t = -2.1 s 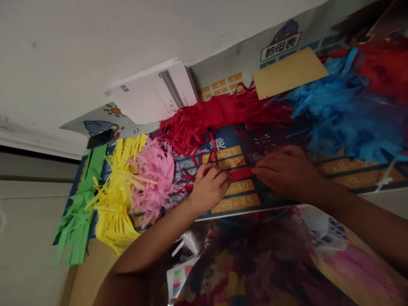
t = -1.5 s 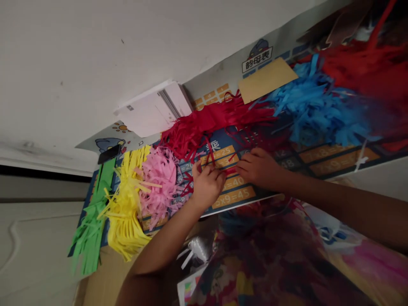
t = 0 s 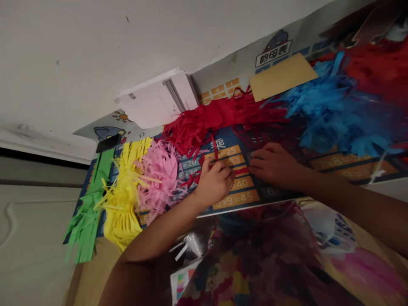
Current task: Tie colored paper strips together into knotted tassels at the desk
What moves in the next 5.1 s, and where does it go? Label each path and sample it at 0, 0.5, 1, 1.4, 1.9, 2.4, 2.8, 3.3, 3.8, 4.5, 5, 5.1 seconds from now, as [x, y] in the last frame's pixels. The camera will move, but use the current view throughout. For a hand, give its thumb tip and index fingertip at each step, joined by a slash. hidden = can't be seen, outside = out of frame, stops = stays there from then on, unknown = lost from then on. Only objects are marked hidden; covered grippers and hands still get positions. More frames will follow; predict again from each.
red fringed paper strip: [241, 171] [240, 170] [237, 172] [238, 171] [235, 166] [254, 219] [255, 222] [242, 207] [230, 215] [247, 209] stops
left hand: [235, 177]/[236, 175] [232, 176]/[233, 176] [224, 175]/[224, 178] [228, 176]/[232, 175] [234, 172]/[237, 178] [248, 207]/[251, 208] [254, 209]/[260, 206] [249, 202]/[246, 202] [239, 197]/[234, 197] [248, 200]/[253, 201] [248, 204]/[253, 207] [249, 204]/[254, 207]
right hand: [252, 167]/[253, 171] [252, 168]/[251, 170] [253, 164]/[256, 167] [251, 166]/[246, 168] [242, 171]/[243, 173] [253, 214]/[257, 207] [253, 209]/[260, 201] [287, 106]/[283, 108] [285, 101]/[283, 101] [258, 196]/[261, 193] [257, 201]/[260, 200] [258, 200]/[259, 199]

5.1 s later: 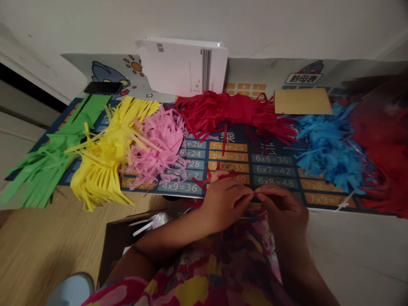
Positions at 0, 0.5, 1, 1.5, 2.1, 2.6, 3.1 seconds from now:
red fringed paper strip: [245, 200] [246, 196] [245, 199] [254, 209] [256, 194] [256, 195] [254, 212]
left hand: [252, 194]/[253, 198] [253, 195]/[251, 192] [251, 197]/[254, 195] [260, 207]/[262, 208] [271, 206]/[264, 206] [267, 198]/[276, 203] [257, 205]/[264, 207]
right hand: [257, 194]/[259, 193] [253, 192]/[255, 189] [256, 196]/[256, 194] [263, 204]/[260, 203] [286, 194]/[283, 193] [354, 137]/[349, 138] unknown

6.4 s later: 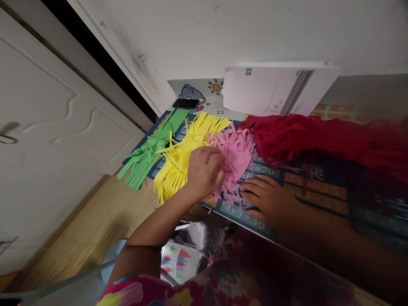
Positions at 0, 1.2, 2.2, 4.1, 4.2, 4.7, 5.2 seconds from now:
pink fringed paper strip: [231, 162] [234, 163] [238, 161] [174, 75] [229, 39] [318, 196] [334, 219]
left hand: [222, 166]/[225, 159] [236, 168]/[229, 168] [236, 165]/[235, 168] outside/[177, 21] [263, 80]/[260, 92] [336, 231]/[360, 240] [323, 241]/[339, 244]
right hand: [245, 211]/[241, 196] [246, 172]/[242, 163] [247, 173]/[241, 164] [236, 183]/[237, 173] [244, 186]/[241, 174] [296, 223]/[285, 213] unknown

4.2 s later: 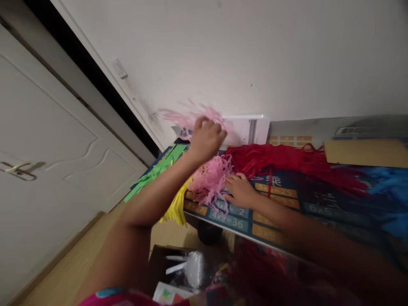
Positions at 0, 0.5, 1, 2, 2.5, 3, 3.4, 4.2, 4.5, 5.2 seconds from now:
pink fringed paper strip: [198, 119] [263, 191] [290, 213] [288, 214] [293, 213] [290, 211] [290, 211] [292, 205] [291, 204] [285, 209]
left hand: [215, 132]/[216, 136] [264, 204]/[276, 207] [286, 232]/[298, 233] [272, 225]/[282, 211] [277, 207]/[274, 209] [278, 201]/[270, 203] [278, 201]/[270, 202] [278, 209]/[280, 205] [274, 207]/[279, 207] [268, 208]/[269, 208]
right hand: [225, 195]/[224, 187] [261, 217]/[256, 213] unknown

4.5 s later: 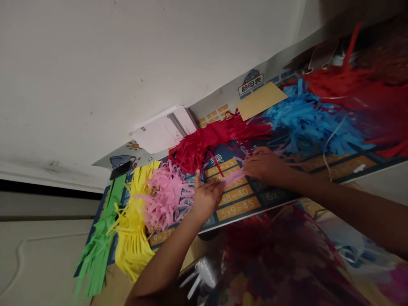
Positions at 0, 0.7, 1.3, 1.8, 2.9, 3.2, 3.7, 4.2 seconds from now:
pink fringed paper strip: [233, 177] [231, 185] [236, 182] [236, 181] [234, 181] stops
left hand: [223, 189]/[227, 186] [219, 194]/[221, 192] [224, 187]/[224, 188] [223, 181]/[219, 189] [222, 189]/[224, 189] [222, 184]/[220, 189] [224, 184]/[226, 183] [230, 181]/[228, 182]
right hand: [246, 169]/[245, 173] [246, 185]/[245, 187] [246, 177]/[250, 179] [246, 174]/[252, 177] [246, 176]/[246, 178] [246, 174]/[251, 175] [245, 175]/[246, 176] [238, 175]/[240, 175]

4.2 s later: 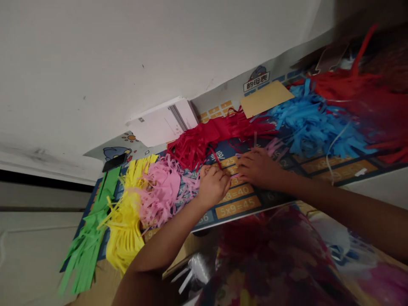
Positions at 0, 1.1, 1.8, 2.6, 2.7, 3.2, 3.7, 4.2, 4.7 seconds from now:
pink fringed paper strip: [235, 176] [234, 179] [262, 241] [248, 215] [242, 212] [231, 218] [231, 220] [238, 222] [242, 221]
left hand: [231, 178]/[229, 179] [230, 185]/[234, 183] [245, 223]/[252, 223] [245, 201]/[250, 200] [235, 196]/[240, 194] [226, 188]/[229, 196] [232, 193]/[234, 195] [241, 203]/[243, 204] [244, 204]/[246, 205]
right hand: [239, 172]/[241, 173] [240, 176]/[241, 180] [254, 227]/[254, 221] [243, 205]/[250, 203] [237, 197]/[242, 196] [262, 120]/[266, 121] [253, 170]/[254, 168] [247, 202]/[250, 199] [251, 204]/[257, 203]

